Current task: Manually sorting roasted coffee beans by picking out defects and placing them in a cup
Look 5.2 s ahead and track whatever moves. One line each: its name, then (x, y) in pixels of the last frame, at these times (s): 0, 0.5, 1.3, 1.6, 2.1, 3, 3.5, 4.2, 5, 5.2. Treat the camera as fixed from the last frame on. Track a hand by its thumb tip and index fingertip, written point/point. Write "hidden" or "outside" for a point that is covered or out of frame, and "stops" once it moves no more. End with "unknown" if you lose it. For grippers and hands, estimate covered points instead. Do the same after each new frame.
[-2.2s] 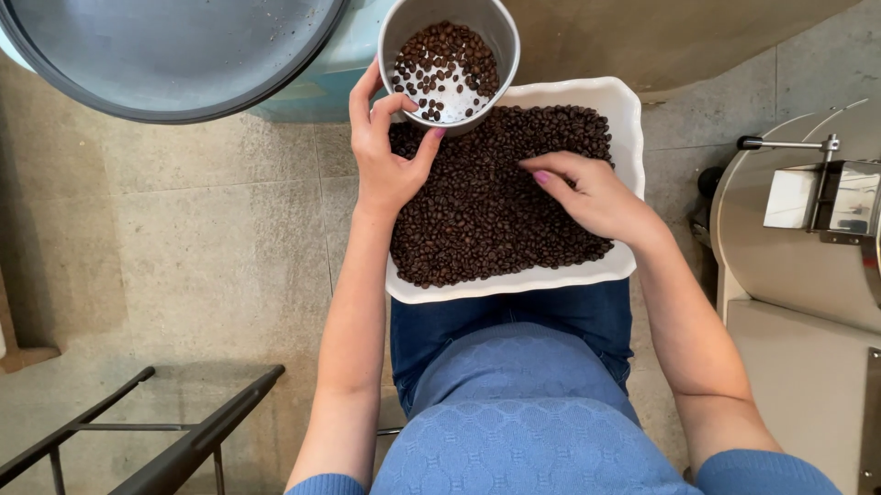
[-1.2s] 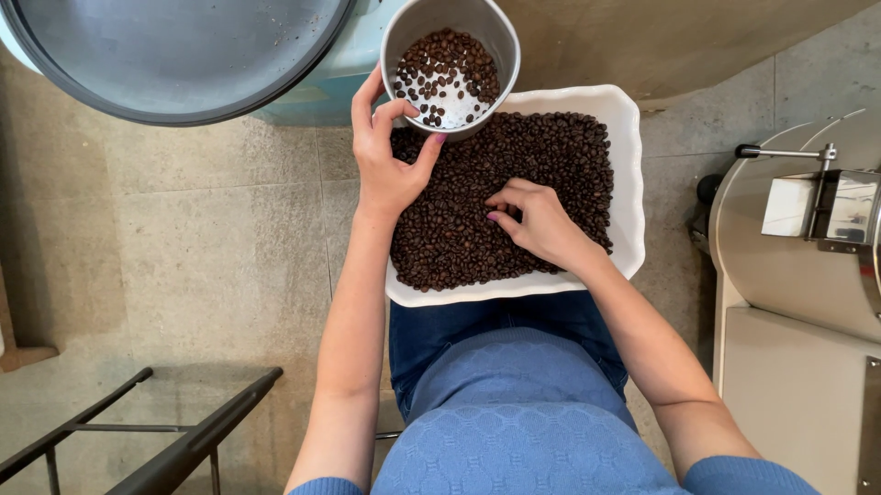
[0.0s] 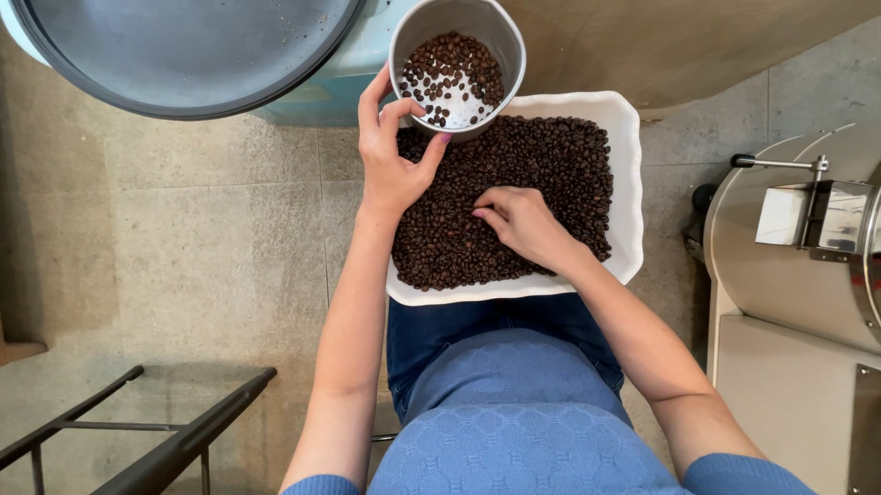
right hand: (477, 215)/(475, 212) (508, 175)/(495, 199) (462, 239)/(456, 236) (455, 241)/(453, 231) (490, 223)/(476, 234) (464, 220)/(466, 226) (449, 239)/(443, 227) (514, 216)/(508, 228) (481, 238)/(482, 240) (511, 230)/(506, 239)

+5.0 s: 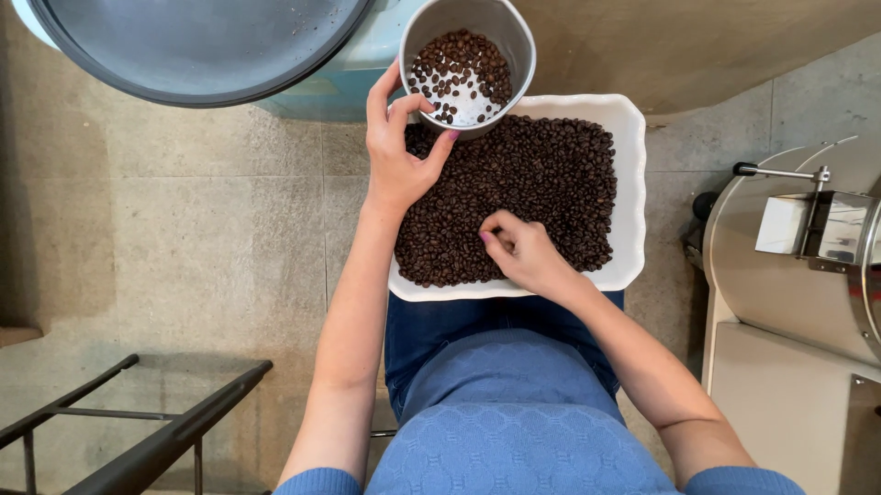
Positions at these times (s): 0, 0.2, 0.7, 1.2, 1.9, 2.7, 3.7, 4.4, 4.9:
right hand: (484, 236)/(485, 239) (514, 230)/(509, 238) (503, 211)/(497, 211) (482, 223)/(477, 219) (495, 215)/(492, 222) (543, 180)/(545, 189) (625, 174)/(622, 168) (597, 202)/(596, 200) (562, 197)/(555, 195)

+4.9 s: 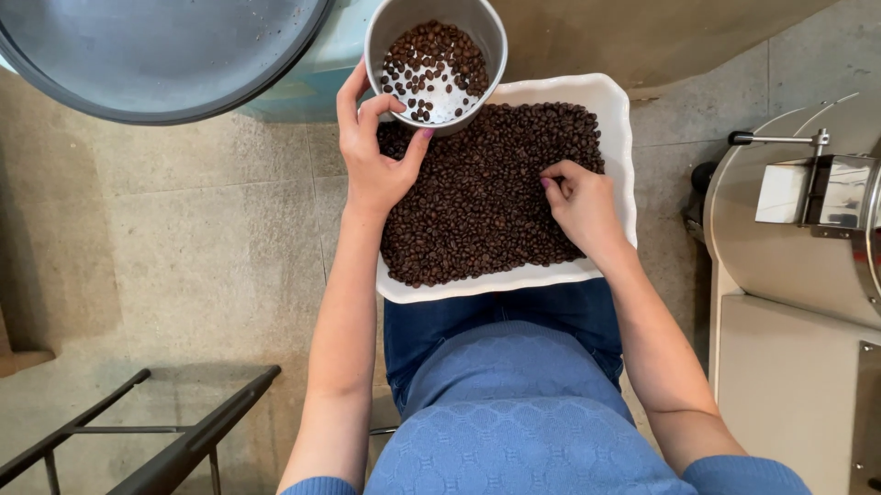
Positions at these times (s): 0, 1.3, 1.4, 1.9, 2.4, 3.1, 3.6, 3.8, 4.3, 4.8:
right hand: (548, 183)/(541, 181) (487, 233)/(480, 222) (487, 231)/(482, 222) (527, 220)/(525, 232) (488, 268)/(481, 257) (485, 246)/(472, 249) (467, 274)/(462, 264) (465, 267)/(465, 266) (462, 237)/(443, 249) (462, 219)/(446, 213)

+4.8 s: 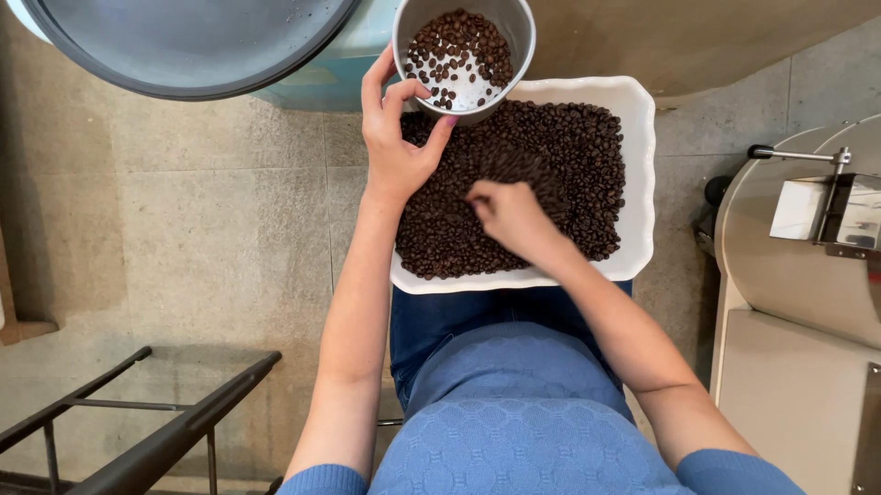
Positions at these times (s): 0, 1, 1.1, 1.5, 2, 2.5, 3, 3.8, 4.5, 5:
right hand: (478, 210)/(462, 203) (488, 171)/(479, 164) (477, 171)/(470, 164) (534, 180)/(532, 165) (575, 221)/(575, 204) (554, 179)/(547, 172) (558, 184)/(562, 169) (528, 182)/(528, 174) (554, 182)/(550, 184) (551, 190)/(541, 204)

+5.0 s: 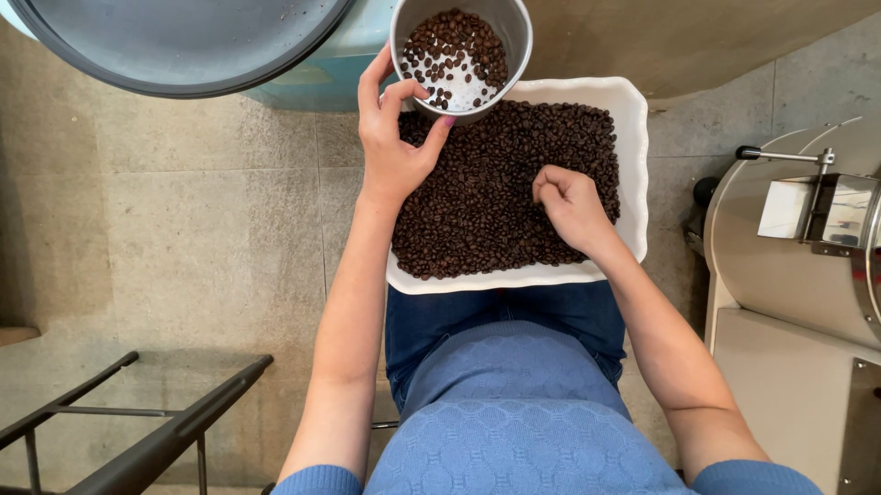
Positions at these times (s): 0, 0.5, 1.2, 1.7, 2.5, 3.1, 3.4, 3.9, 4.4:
right hand: (547, 190)/(537, 204) (506, 217)/(496, 216) (463, 237)/(447, 236) (521, 182)/(520, 172) (474, 211)/(471, 200) (485, 213)/(487, 224) (461, 242)/(454, 248) (451, 244)/(452, 238) (489, 237)/(487, 252)

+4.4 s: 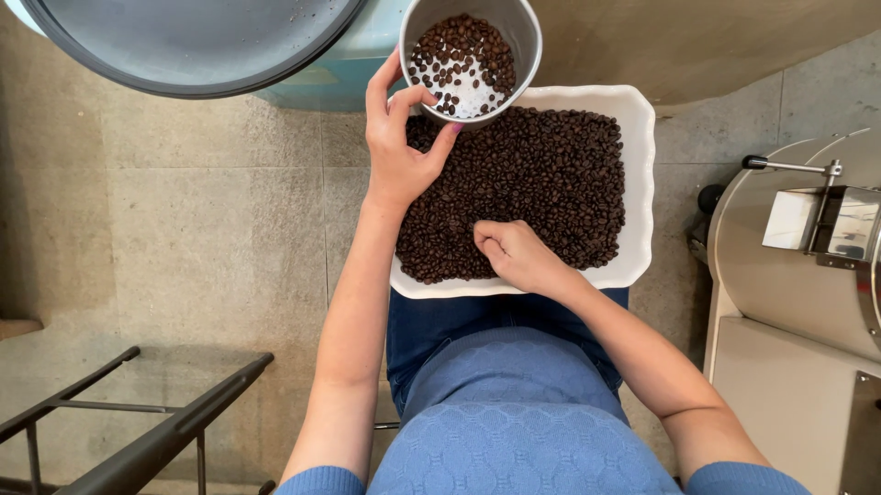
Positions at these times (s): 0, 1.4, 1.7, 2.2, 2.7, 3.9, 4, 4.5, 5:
right hand: (492, 243)/(491, 258) (439, 217)/(439, 215) (434, 227)/(438, 211) (536, 212)/(521, 208) (506, 192)/(497, 188) (510, 218)/(488, 208) (522, 207)/(500, 198) (496, 226)/(477, 176) (485, 210)/(463, 193)

